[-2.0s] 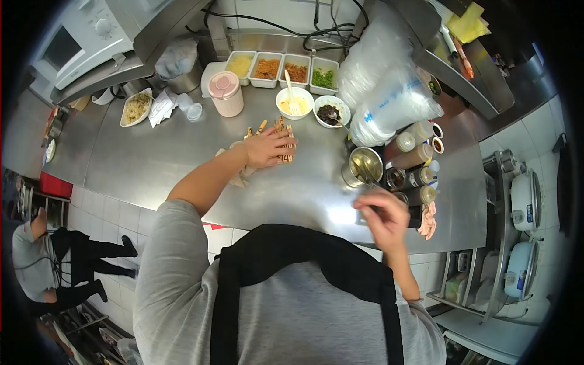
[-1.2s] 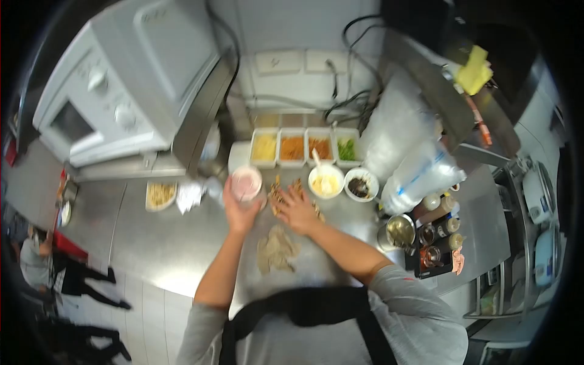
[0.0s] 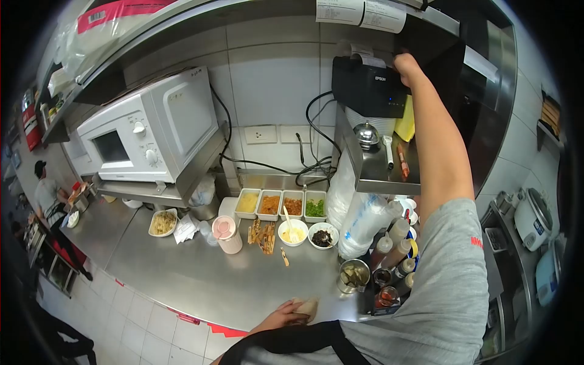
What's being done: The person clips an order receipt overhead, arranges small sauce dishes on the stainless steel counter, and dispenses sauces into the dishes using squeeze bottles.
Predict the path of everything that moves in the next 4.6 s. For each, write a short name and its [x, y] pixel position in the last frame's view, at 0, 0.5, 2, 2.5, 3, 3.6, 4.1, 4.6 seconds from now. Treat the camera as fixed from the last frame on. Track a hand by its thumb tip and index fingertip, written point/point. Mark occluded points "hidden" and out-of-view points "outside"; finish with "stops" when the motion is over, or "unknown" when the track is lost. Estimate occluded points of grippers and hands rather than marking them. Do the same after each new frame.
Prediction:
white order receipt: [367, 55] [378, 59] [277, 20] [207, 21] hidden hidden hidden hidden
white order receipt: hidden hidden [133, 297] [135, 327] [139, 353] hidden hidden hidden
left hand: [297, 324]/[304, 315] [256, 341]/[252, 332] [136, 298]/[133, 283] [152, 317]/[133, 296] outside/[121, 361] unknown
right hand: [393, 60]/[389, 60] [387, 59]/[386, 60] [302, 29]/[303, 4] [169, 314]/[154, 301] [140, 361]/[133, 356] unknown

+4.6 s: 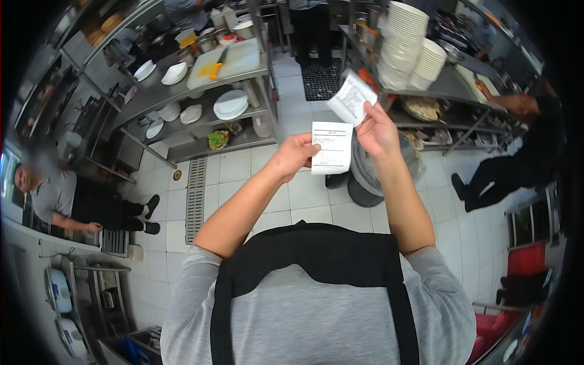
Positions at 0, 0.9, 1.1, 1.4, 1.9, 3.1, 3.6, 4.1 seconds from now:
white order receipt: [331, 148] outside outside outside hidden hidden hidden hidden
white order receipt: [352, 99] [326, 37] [315, 40] [307, 30] [362, 68] [517, 148] [526, 77] [518, 59]
left hand: [321, 144]/[328, 142] outside outside outside [359, 37]/[373, 49] [509, 136]/[512, 136] [485, 106]/[483, 100] [477, 91]/[474, 85]
right hand: [366, 103]/[358, 90] [330, 38]/[338, 31] [318, 38]/[331, 31] [309, 33]/[316, 27] [359, 81]/[373, 63] [525, 164]/[525, 156] [527, 84]/[527, 82] [517, 63]/[517, 63]

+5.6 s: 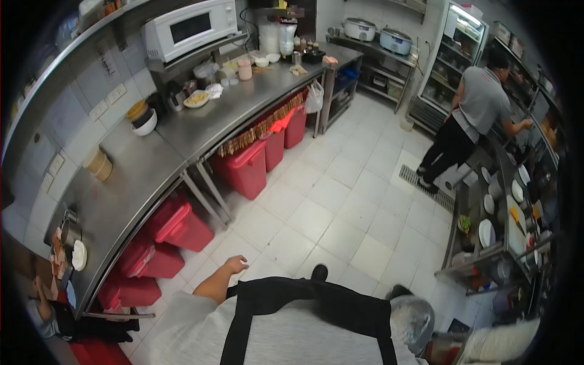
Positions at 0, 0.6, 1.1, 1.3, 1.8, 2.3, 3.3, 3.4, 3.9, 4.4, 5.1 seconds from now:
small white sauce dish: hidden hidden hidden hidden hidden hidden [299, 47] [300, 46] [304, 48] [312, 45] [301, 45]
left hand: [249, 268]/[245, 262] [262, 218]/[260, 213] [293, 81]/[289, 75] [284, 84]/[278, 80] [281, 81]/[277, 80] [304, 65]/[298, 60] stops
right hand: [358, 319]/[359, 321] [361, 170]/[362, 168] [370, 154]/[371, 156] [375, 139]/[376, 141] [351, 80]/[350, 78] [335, 46]/[334, 42] [304, 51]/[301, 50] [304, 50]/[301, 48] [308, 51]/[306, 50] [312, 46]/[310, 43] [305, 49]/[302, 45]

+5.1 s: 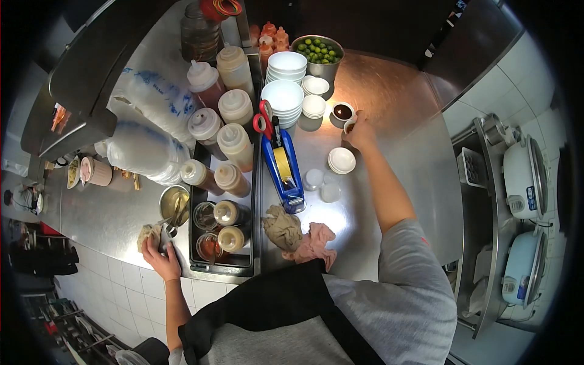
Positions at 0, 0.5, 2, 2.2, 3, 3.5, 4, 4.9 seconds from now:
small white sauce dish: hidden hidden hidden hidden [315, 105] [360, 146] stops
small dish of red-brown sauce: [350, 130] [352, 110] [355, 104] stops
squeeze bottle of orange sauce: [235, 145] [235, 145] [235, 145] [235, 145] [235, 145] [235, 145] [235, 144] [379, 140]
right hand: [345, 135]/[358, 116] [348, 118]/[356, 94] [354, 127]/[365, 108] [353, 125]/[366, 108] [316, 110]/[317, 106] [358, 158]/[360, 150] [231, 164]/[237, 129] [382, 130]/[394, 114]

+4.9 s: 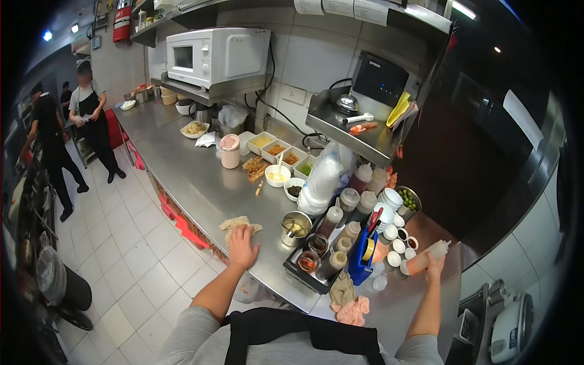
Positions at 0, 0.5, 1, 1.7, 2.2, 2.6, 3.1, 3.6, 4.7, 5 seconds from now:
squeeze bottle of orange sauce: [423, 259] [421, 275] [410, 266] [420, 261] [421, 258] [420, 260] [413, 274] [428, 279] stops
right hand: [428, 252]/[437, 247] [422, 269]/[429, 263] [406, 278]/[417, 262] [414, 260]/[414, 257] [413, 256]/[414, 256] [414, 258]/[413, 255] [408, 276]/[413, 264] [424, 278]/[425, 270] [424, 271]/[426, 269] [424, 274]/[425, 272]

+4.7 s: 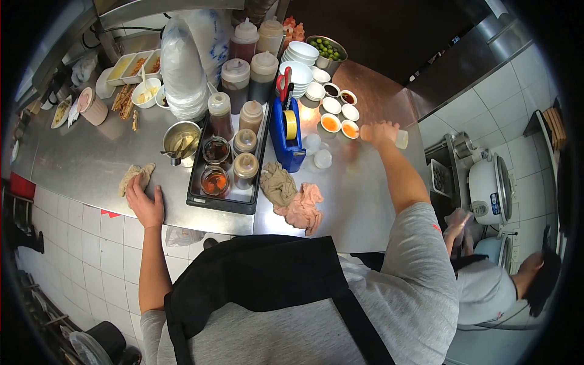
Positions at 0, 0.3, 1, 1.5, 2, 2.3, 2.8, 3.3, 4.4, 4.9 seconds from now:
squeeze bottle of orange sauce: [383, 136] [383, 140] [381, 146] [374, 136] [263, 85] [258, 94] stops
right hand: [375, 131]/[376, 129] [376, 135]/[376, 132] [377, 142]/[377, 136] [369, 129]/[384, 122] [257, 92]/[278, 67] [260, 102]/[275, 75] [323, 189]/[338, 178] [378, 198]/[383, 195] [388, 207]/[389, 205] [387, 207]/[389, 205]

